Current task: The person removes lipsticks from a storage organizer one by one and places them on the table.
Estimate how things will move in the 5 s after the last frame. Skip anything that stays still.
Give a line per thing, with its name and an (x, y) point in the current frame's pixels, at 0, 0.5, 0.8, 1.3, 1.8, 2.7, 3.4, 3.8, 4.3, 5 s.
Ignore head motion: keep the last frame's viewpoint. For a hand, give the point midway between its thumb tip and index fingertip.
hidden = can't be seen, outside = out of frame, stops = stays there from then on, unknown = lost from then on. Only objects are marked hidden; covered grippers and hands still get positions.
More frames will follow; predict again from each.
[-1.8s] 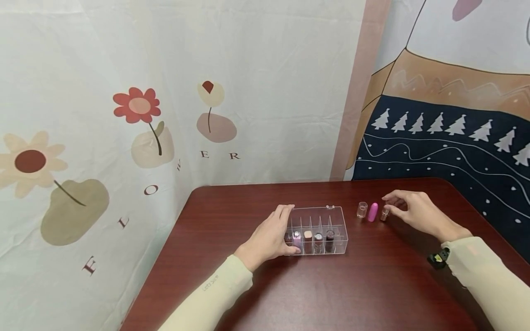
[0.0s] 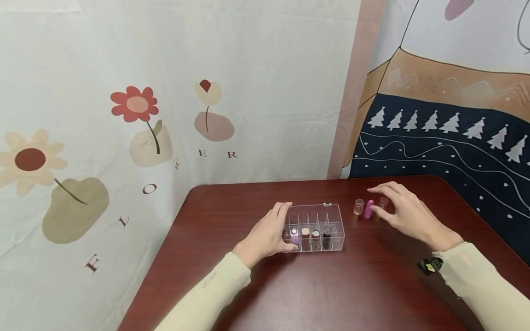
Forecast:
black lipstick: (326, 238) (326, 238) (326, 238) (326, 238) (326, 238) (326, 238) (325, 236) (326, 236) (327, 233) (331, 224)
right hand: (365, 201) (349, 207) (339, 213) (323, 226) (320, 230) (318, 232) (318, 232) (319, 231) (321, 227) (326, 217)

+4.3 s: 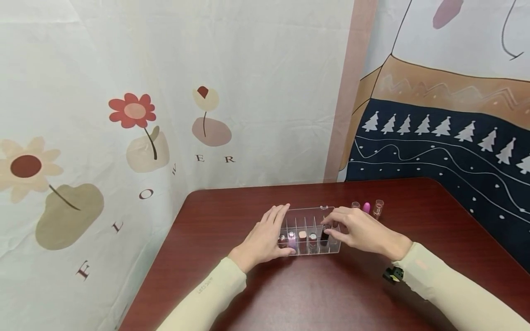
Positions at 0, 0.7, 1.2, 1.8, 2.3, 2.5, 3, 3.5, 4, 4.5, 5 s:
black lipstick: (325, 236) (328, 227) (332, 221) (341, 215) (350, 211) (355, 209) (366, 207) (375, 202) (385, 200) (392, 201) (392, 203)
right hand: (318, 231) (323, 220) (327, 214) (338, 209) (347, 204) (352, 204) (364, 201) (374, 198) (386, 196) (392, 193) (391, 194)

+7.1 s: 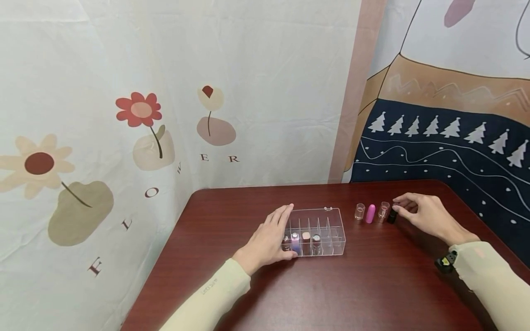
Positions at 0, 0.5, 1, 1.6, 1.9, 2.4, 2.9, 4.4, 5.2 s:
right hand: (387, 206) (387, 205) (388, 203) (386, 200) (383, 200) (376, 202) (364, 205) (314, 232) (306, 241)

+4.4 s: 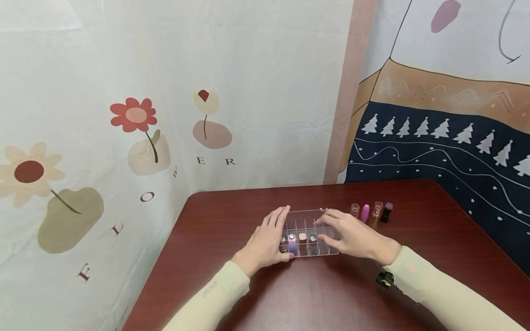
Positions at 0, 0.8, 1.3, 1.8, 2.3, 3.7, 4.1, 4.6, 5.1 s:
clear lipstick with silver top: (313, 245) (313, 245) (313, 243) (312, 238) (315, 229) (337, 212) (346, 210) (353, 213) (355, 219)
right hand: (310, 233) (303, 242) (301, 242) (302, 233) (305, 223) (330, 209) (340, 204) (347, 205) (348, 212)

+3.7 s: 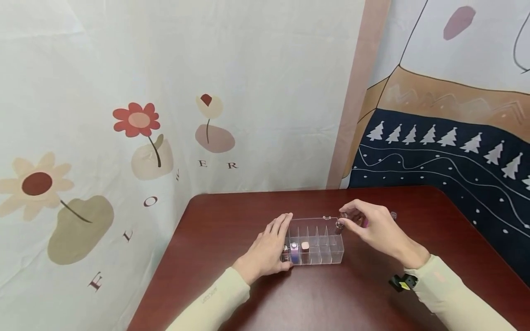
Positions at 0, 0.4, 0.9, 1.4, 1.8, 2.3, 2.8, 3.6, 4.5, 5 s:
clear lipstick with silver top: (340, 222) (350, 220) (357, 223) (358, 228) stops
right hand: (334, 219) (344, 214) (351, 215) (352, 222) (353, 225) (352, 228) (352, 227) (338, 225) (301, 239) (295, 245)

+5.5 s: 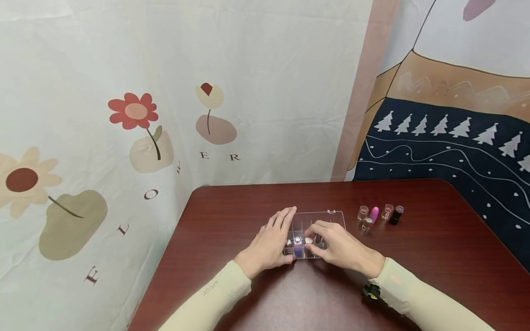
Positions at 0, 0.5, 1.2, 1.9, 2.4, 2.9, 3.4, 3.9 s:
reddish-brown lipstick with peach top: (308, 247) (308, 246) (310, 239) (322, 229) (339, 219) (359, 212) (373, 211) (386, 214)
right hand: (299, 243) (299, 243) (301, 234) (316, 224) (335, 212) (356, 204) (370, 202) (380, 202)

